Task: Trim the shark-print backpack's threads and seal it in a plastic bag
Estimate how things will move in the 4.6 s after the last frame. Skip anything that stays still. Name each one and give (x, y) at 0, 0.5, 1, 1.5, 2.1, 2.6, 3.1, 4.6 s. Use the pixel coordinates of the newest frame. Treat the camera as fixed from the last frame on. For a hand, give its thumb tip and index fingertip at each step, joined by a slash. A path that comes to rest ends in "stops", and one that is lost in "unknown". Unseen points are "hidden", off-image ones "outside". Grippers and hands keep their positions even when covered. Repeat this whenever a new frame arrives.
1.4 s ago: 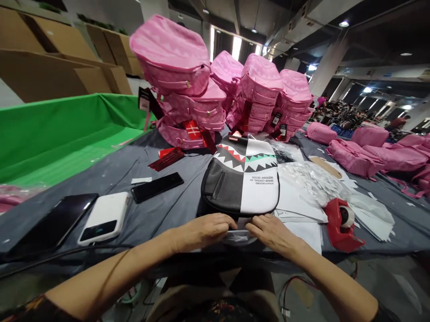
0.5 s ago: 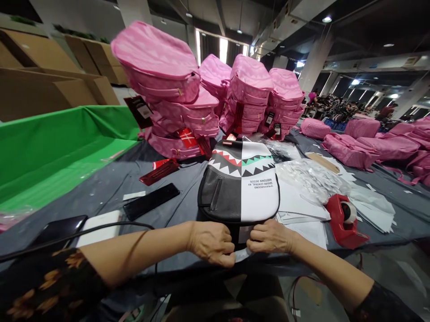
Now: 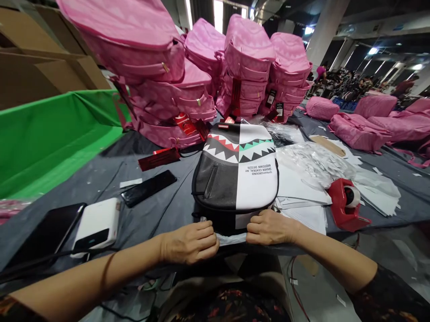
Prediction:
white paper handle wrap: (232, 239) (250, 234) (262, 227) (242, 233) (261, 235) stops
left hand: (213, 245)/(217, 245) (243, 237)/(236, 239) (253, 240)/(245, 239) (221, 226)/(231, 225) (254, 239)/(250, 239) unknown
right hand: (248, 236)/(254, 238) (261, 235)/(266, 240) (275, 208)/(268, 212) (250, 234)/(256, 231) (255, 231)/(255, 230) (364, 206)/(365, 218) (368, 219)/(366, 230) (263, 245)/(255, 243)

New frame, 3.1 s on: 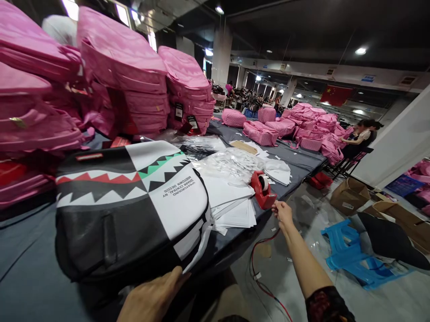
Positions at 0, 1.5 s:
black and white shark-print backpack: (131, 210) (143, 203)
right hand: (273, 191)/(275, 200) (188, 275)/(183, 278)

